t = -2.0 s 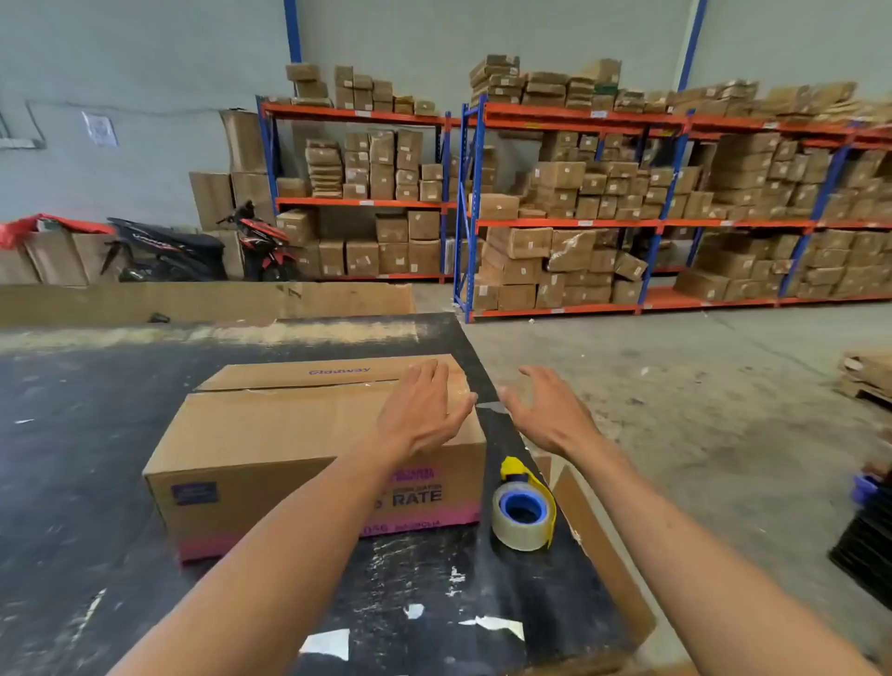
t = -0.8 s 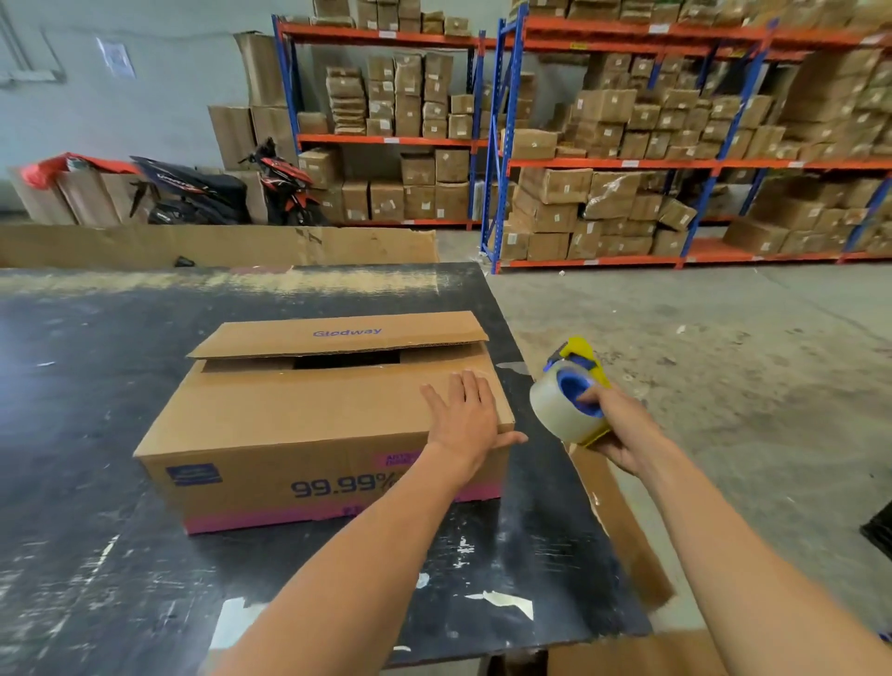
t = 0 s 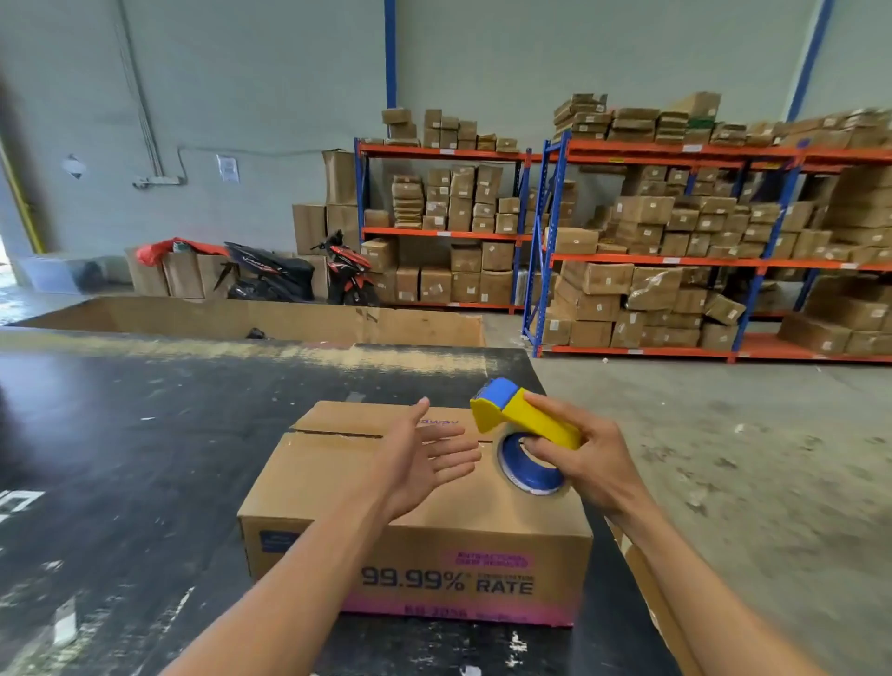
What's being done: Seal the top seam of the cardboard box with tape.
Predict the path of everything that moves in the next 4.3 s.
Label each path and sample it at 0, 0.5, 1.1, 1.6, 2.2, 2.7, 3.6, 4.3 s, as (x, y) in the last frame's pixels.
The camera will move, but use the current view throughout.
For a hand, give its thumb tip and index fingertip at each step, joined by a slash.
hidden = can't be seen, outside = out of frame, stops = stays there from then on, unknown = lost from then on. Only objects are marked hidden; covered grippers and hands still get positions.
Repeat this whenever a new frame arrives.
brown Glodway cardboard box with pink stripe: (418, 509) (418, 509) (418, 509) (418, 504) (417, 508) (418, 509) (443, 503) (435, 512)
yellow and blue tape dispenser: (528, 439) (487, 432) (386, 396) (362, 421) (362, 424) (363, 424) (418, 427) (424, 431)
left hand: (437, 404)/(465, 435) (432, 400)/(435, 402) (294, 399)/(292, 395) (287, 426)/(272, 420) (279, 440)/(268, 439) (322, 453)/(310, 429) (325, 457)/(311, 430) (413, 476)/(384, 436)
right hand: (528, 441)/(528, 393) (496, 450)/(488, 392) (401, 407)/(391, 371) (367, 423)/(355, 404) (358, 426)/(344, 410) (348, 421)/(341, 410) (406, 420)/(396, 414) (403, 426)/(397, 419)

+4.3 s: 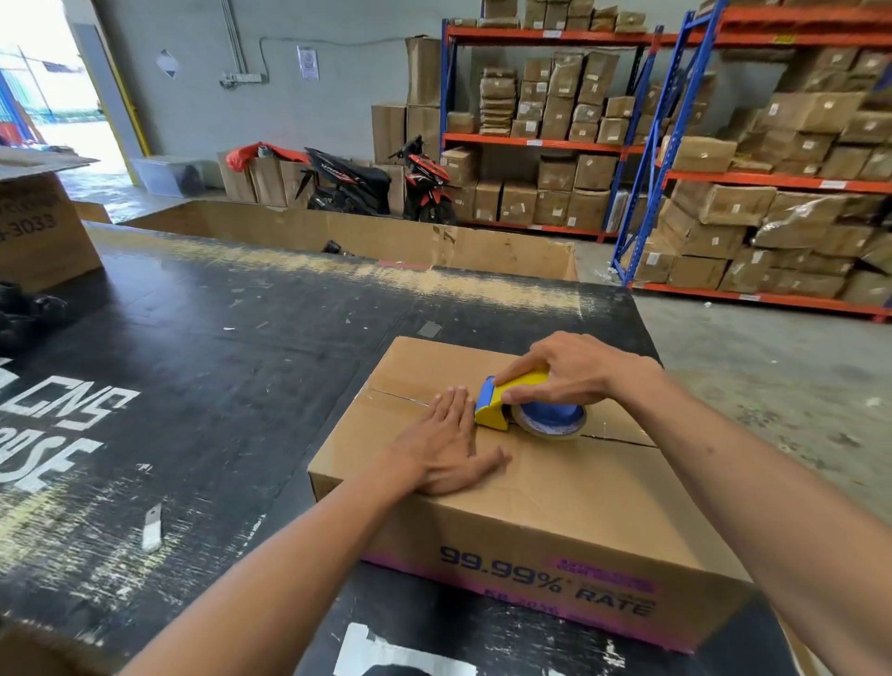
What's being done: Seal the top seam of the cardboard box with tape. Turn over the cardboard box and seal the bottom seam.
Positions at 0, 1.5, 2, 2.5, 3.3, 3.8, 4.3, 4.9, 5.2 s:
brown Glodway cardboard box with pink stripe: (523, 485) (507, 477) (502, 474) (476, 471) (480, 469) (477, 468) (472, 465) (558, 487) (546, 495)
yellow and blue tape dispenser: (531, 404) (709, 425) (715, 434) (692, 439) (823, 490) (784, 483) (848, 498) (738, 429) (687, 466)
left hand: (506, 448)/(471, 391) (615, 476)/(559, 401) (688, 504)/(620, 412) (667, 509)/(613, 415) (657, 515)/(620, 426) (734, 541)/(687, 439) (701, 451)/(637, 406) (631, 585)/(651, 497) (623, 609)/(632, 516)
right hand: (500, 389)/(490, 375) (679, 409)/(656, 393) (680, 420)/(656, 402) (652, 428)/(630, 404) (807, 480)/(766, 441) (766, 495)/(726, 454) (815, 481)/(795, 445) (766, 384)/(741, 390) (715, 415)/(688, 425)

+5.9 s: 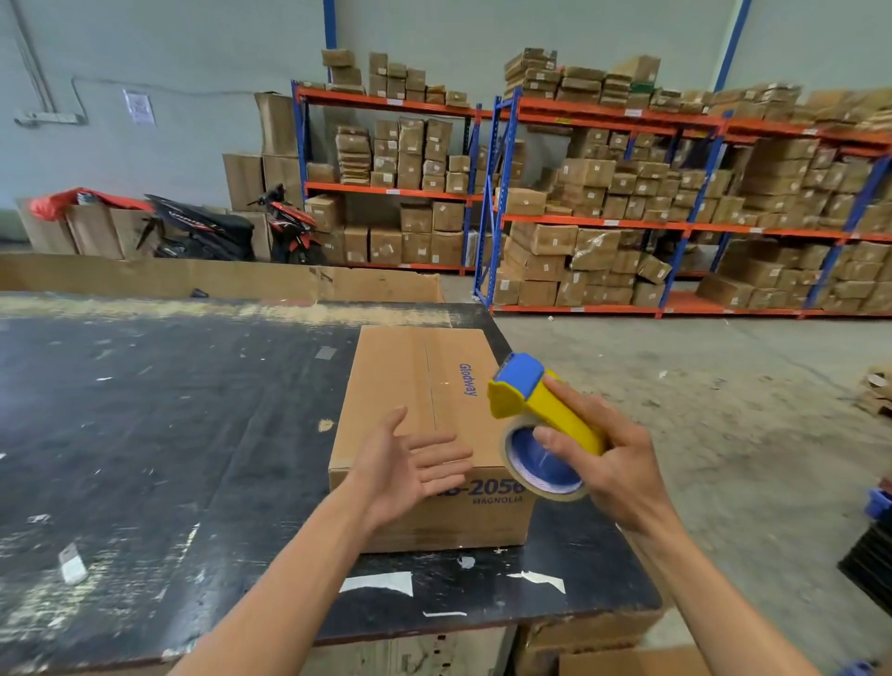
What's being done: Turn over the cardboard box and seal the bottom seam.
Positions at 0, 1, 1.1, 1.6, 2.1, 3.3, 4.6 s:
yellow and blue tape dispenser: (545, 426) (499, 462) (499, 453) (473, 468) (470, 468) (521, 458) (585, 450)
left hand: (417, 410)/(458, 442) (330, 438)/(325, 426) (337, 443)/(330, 428) (339, 454)/(327, 436) (341, 454)/(294, 423) (399, 470)/(407, 423) (474, 467)/(465, 429)
right hand: (537, 433)/(547, 381) (496, 481)/(481, 425) (503, 477)/(481, 427) (484, 491)/(451, 459) (477, 491)/(448, 463) (529, 485)/(496, 449) (599, 477)/(562, 443)

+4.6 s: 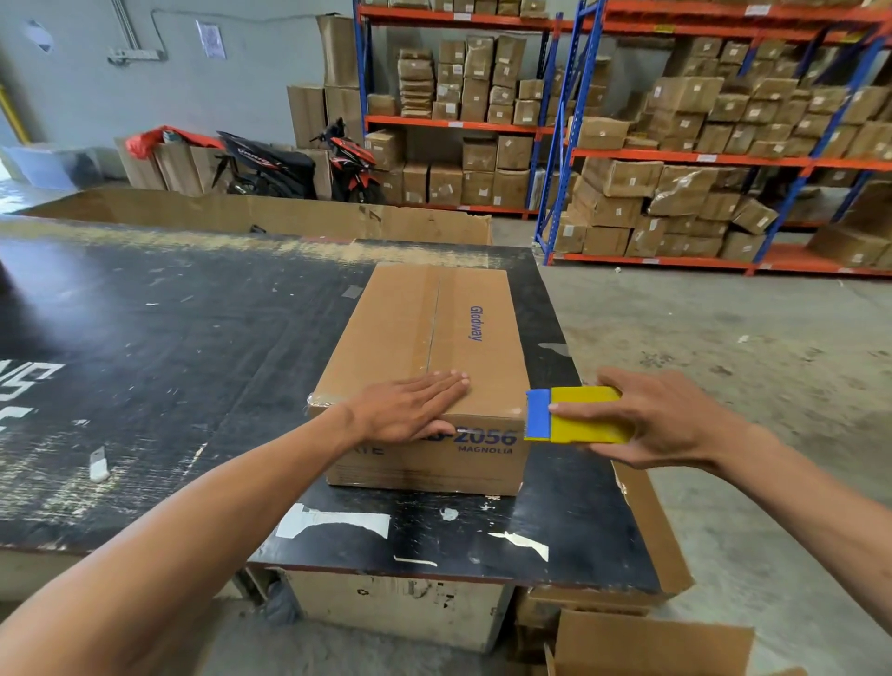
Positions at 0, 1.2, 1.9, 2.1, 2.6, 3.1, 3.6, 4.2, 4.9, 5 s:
brown Glodway cardboard box with pink stripe: (425, 376) (428, 371) (422, 372) (403, 383) (390, 389) (393, 382) (381, 372) (415, 371) (440, 373) (440, 374)
yellow and blue tape dispenser: (576, 417) (577, 425) (596, 387) (563, 358) (504, 349) (523, 356) (543, 340) (560, 341) (529, 355) (533, 355)
left hand: (455, 421)/(457, 380) (520, 422)/(500, 390) (534, 406)/(511, 370) (491, 424)/(485, 379) (433, 411)/(406, 360) (471, 393)/(438, 352) (424, 358)/(416, 358) (493, 421)/(478, 362) (441, 420)/(457, 364) (438, 419)/(457, 363)
right hand: (587, 449)/(551, 406) (586, 461)/(561, 423) (593, 423)/(583, 382) (552, 352)/(555, 319) (489, 326)/(505, 301) (514, 330)/(529, 312) (539, 315)/(554, 302) (559, 315)/(577, 303) (523, 327)/(538, 310) (526, 329)/(541, 310)

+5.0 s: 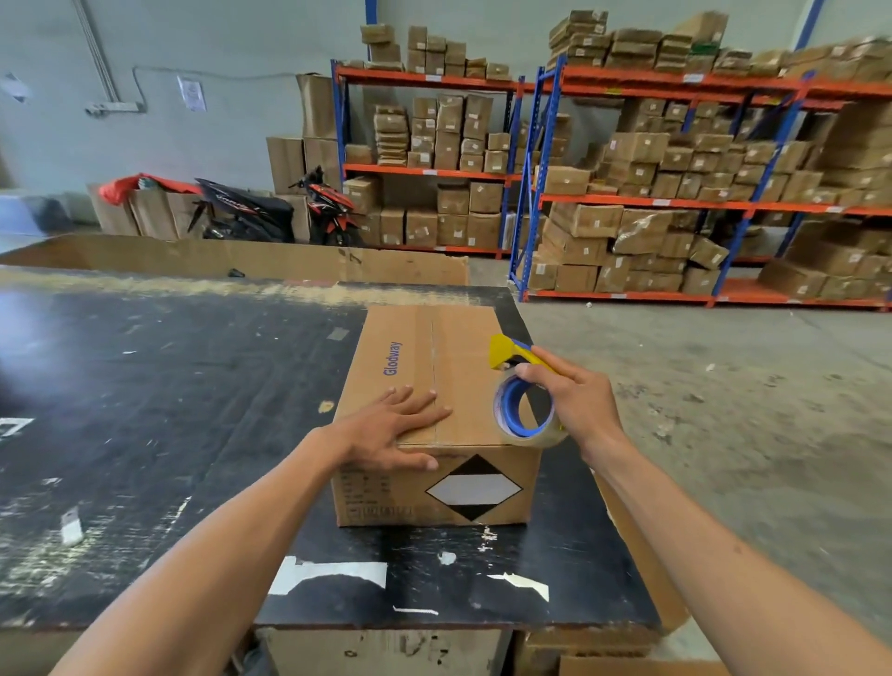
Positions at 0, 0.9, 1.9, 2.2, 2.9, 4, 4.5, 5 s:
yellow and blue tape dispenser: (525, 393) (515, 422) (470, 417) (444, 436) (428, 440) (429, 437) (471, 436) (474, 435)
left hand: (435, 459)/(450, 403) (414, 384)/(428, 396) (326, 415)/(322, 398) (325, 422)/(308, 404) (330, 431)/(288, 388) (385, 445)/(396, 399) (386, 445)/(404, 409) (434, 448)/(443, 406)
right hand: (518, 368)/(530, 349) (506, 435)/(513, 383) (471, 444)/(450, 391) (449, 464)/(421, 426) (426, 467)/(407, 435) (429, 468)/(406, 432) (473, 454)/(440, 422) (474, 455)/(443, 423)

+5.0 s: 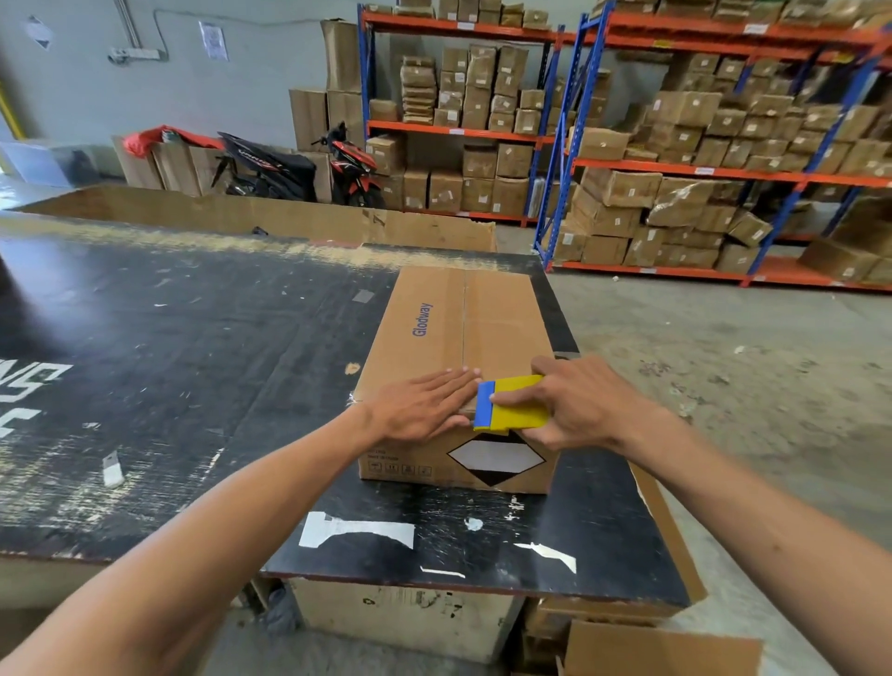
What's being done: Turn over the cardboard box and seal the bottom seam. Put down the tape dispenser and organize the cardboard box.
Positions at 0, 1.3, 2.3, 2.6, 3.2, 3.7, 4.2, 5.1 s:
brown Glodway cardboard box with pink stripe: (457, 376) (463, 375) (466, 371) (471, 372) (470, 373) (464, 373) (460, 373) (439, 365)
yellow and blue tape dispenser: (513, 406) (576, 411) (634, 412) (651, 417) (621, 441) (634, 436) (615, 472) (607, 479)
left hand: (469, 416)/(477, 374) (517, 417)/(522, 373) (555, 418)/(557, 375) (556, 419)/(557, 374) (583, 412)/(566, 371) (570, 378)/(518, 348) (561, 382)/(517, 351) (519, 391)/(488, 354)
right hand: (513, 426)/(481, 391) (571, 437)/(542, 402) (631, 444)/(599, 404) (649, 455)/(619, 416) (627, 481)/(605, 445) (619, 460)/(601, 428) (622, 448)/(616, 468) (522, 366)/(511, 347)

